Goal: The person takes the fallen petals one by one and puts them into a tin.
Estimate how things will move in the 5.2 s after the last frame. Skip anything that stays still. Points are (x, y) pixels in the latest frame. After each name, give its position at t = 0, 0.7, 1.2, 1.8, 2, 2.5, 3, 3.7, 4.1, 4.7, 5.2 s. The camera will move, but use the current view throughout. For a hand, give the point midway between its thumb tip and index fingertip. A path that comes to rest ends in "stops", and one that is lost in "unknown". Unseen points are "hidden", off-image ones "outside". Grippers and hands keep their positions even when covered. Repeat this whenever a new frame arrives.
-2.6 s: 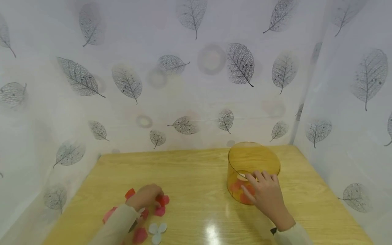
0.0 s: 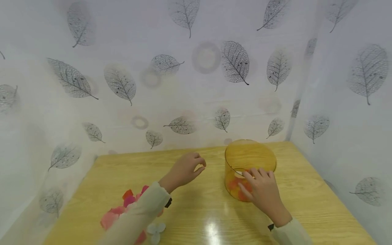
rose-pink petal: (163, 201) (163, 201) (163, 201) (164, 197) (167, 189) (205, 159) (235, 149) (236, 169) hidden hidden hidden
left hand: (204, 169) (166, 196) (165, 200) (164, 197) (169, 190) (208, 161) (238, 153) (239, 165) (241, 160) (201, 166) (168, 192)

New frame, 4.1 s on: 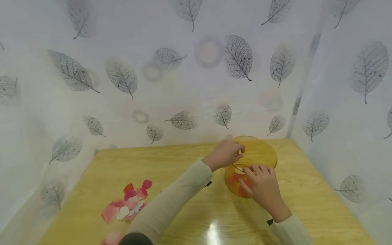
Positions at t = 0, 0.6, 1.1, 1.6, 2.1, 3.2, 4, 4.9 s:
deep pink petal: (161, 200) (161, 200) (161, 200) (161, 200) (162, 196) (170, 188) (228, 145) (244, 150)
left hand: (243, 156) (203, 161) (169, 187) (164, 197) (166, 197) (171, 191) (228, 149) (243, 151)

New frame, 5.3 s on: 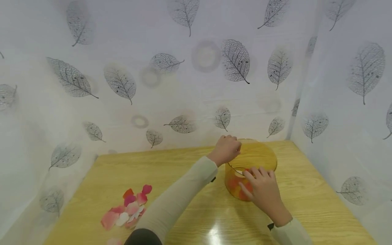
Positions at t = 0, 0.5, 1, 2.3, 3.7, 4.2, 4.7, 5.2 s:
two-tone pink petal: (141, 198) (141, 198) (141, 198) (141, 198) (143, 197) (158, 177) (199, 151) (234, 151)
left hand: (239, 153) (225, 162) (177, 175) (143, 198) (144, 195) (158, 177) (198, 152) (232, 149)

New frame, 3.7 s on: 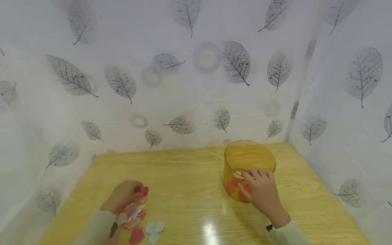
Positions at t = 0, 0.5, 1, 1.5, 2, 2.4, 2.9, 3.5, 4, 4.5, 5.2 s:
two-tone pink petal: (142, 197) (158, 177) (199, 152) (234, 151) (233, 149) hidden hidden hidden hidden hidden hidden
left hand: (143, 195) (157, 177) (198, 153) (232, 150) (233, 149) (233, 147) (214, 156) (171, 173) (147, 186) (144, 191) (143, 191)

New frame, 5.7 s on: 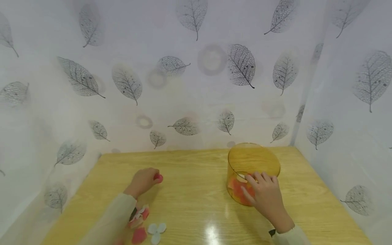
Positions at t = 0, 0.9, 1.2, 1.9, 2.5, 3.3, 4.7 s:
magenta petal: (159, 178) (224, 156) (232, 157) (240, 158) (239, 172) stops
left hand: (159, 181) (224, 158) (232, 160) (240, 160) (235, 159) (193, 165) (133, 196)

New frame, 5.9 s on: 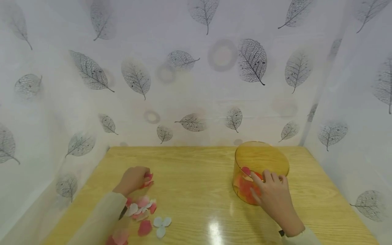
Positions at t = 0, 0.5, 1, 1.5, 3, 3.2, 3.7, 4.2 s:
crimson-pink petal: (148, 178) (172, 164) (205, 151) (240, 146) hidden hidden hidden hidden
left hand: (148, 179) (173, 168) (207, 155) (241, 150) (206, 158) (195, 161) (177, 172) (170, 180)

